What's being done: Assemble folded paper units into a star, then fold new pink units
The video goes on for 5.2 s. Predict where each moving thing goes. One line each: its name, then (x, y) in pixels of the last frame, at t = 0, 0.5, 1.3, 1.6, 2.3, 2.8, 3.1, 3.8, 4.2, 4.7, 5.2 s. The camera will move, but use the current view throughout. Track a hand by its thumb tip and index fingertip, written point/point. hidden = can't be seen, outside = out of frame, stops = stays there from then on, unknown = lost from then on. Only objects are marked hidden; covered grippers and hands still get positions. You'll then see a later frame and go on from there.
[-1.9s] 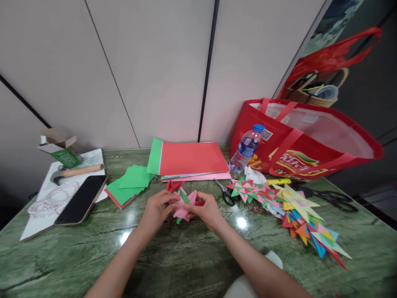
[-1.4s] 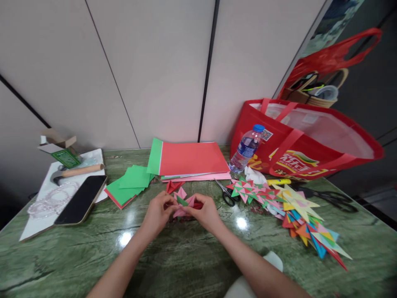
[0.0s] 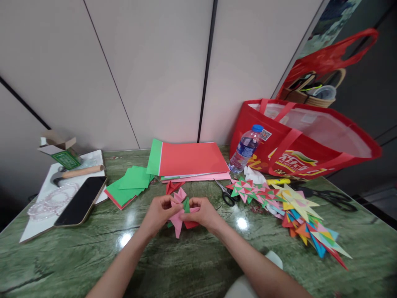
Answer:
pink, red and green origami star: (182, 210) (182, 210) (188, 199) (188, 199) (187, 201) (187, 201) (188, 199) (187, 198) (187, 200) stops
red folded paper unit: (173, 187) (173, 187) (173, 192) (168, 201) (163, 195) (163, 197) (170, 199) (174, 201) (177, 203) stops
left hand: (185, 206)/(181, 210) (179, 199)/(179, 205) (168, 201)/(174, 187) (163, 206)/(171, 196) (167, 192)/(156, 176) (176, 200)/(171, 187) (174, 198)/(172, 196) (176, 200)/(172, 199) (179, 201)/(173, 203) (180, 200)/(174, 206) (181, 200)/(174, 207)
right hand: (180, 219)/(185, 213) (181, 214)/(183, 210) (191, 196)/(192, 195) (191, 197)/(192, 195) (189, 198)/(189, 195) (189, 200)/(188, 196) (191, 197)/(190, 193) (189, 197)/(191, 198) (187, 199)/(188, 199) stops

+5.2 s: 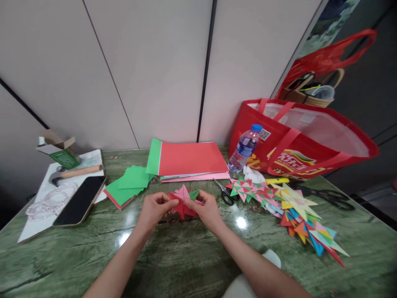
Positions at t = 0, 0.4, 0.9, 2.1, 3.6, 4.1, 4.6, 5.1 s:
pink, red and green origami star: (185, 200) (184, 201) (185, 201) (184, 203) (183, 209) stops
right hand: (185, 200)/(187, 201) (185, 200)/(188, 202) (185, 202)/(190, 204) (184, 204)/(191, 204) (184, 207)/(190, 208) (181, 210)/(185, 207) stops

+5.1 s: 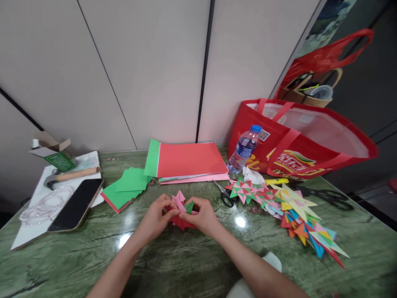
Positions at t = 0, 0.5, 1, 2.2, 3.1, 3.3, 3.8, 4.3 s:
pink, red and green origami star: (182, 209) (182, 212) (179, 218) (187, 202) (186, 204) (185, 204) (184, 205) (182, 208)
left hand: (179, 210)/(179, 215) (177, 201)/(173, 208) (180, 208)/(176, 214) (177, 210)/(177, 208) (172, 198)/(165, 193) (178, 203)/(171, 199) (179, 204)/(173, 209) (179, 204)/(173, 209)
right hand: (181, 215)/(183, 212) (180, 215)/(185, 211) (177, 226)/(177, 218) (191, 197)/(190, 194) (188, 198)/(188, 196) (187, 199)/(188, 196) (186, 201)/(187, 199) (183, 206)/(187, 207)

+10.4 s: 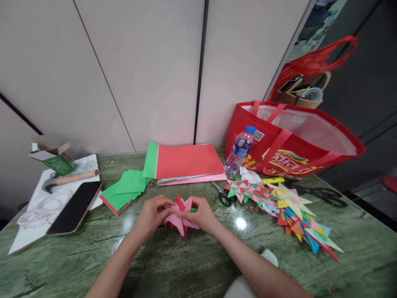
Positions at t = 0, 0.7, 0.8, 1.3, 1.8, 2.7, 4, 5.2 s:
pink, red and green origami star: (181, 214) (180, 218) (181, 218) (180, 217) (182, 209) (179, 209) stops
left hand: (175, 209)/(177, 208) (178, 211)/(173, 218) (179, 209)/(171, 217) (180, 204)/(172, 216) (183, 205)/(182, 208) (180, 207)/(176, 209) (178, 205)/(177, 205) (177, 206)/(173, 201)
right hand: (177, 214)/(183, 212) (177, 218)/(182, 216) (176, 219)/(180, 214) (177, 220)/(180, 211) (180, 212)/(181, 205) (181, 208)/(181, 200) (181, 206)/(186, 196) (182, 206)/(177, 196)

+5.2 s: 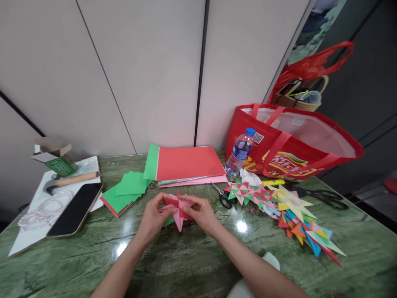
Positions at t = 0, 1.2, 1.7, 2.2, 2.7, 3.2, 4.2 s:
pink, red and green origami star: (178, 209) (213, 175) (216, 172) stops
stack of green, red and pink paper squares: (124, 193) (124, 193) (122, 189) (123, 190) (121, 190) (117, 192) (62, 174)
left hand: (178, 208)/(174, 202) (143, 195)/(137, 184) (136, 201)/(129, 194) (132, 199)/(131, 189) (134, 200)/(130, 191) (132, 197)/(131, 193) (111, 182)/(109, 177)
right hand: (183, 208)/(178, 197) (213, 181)/(216, 184) (214, 180)/(217, 181) (207, 184)/(209, 184) (198, 192)/(196, 187) (188, 211)/(185, 203) (184, 213)/(182, 203)

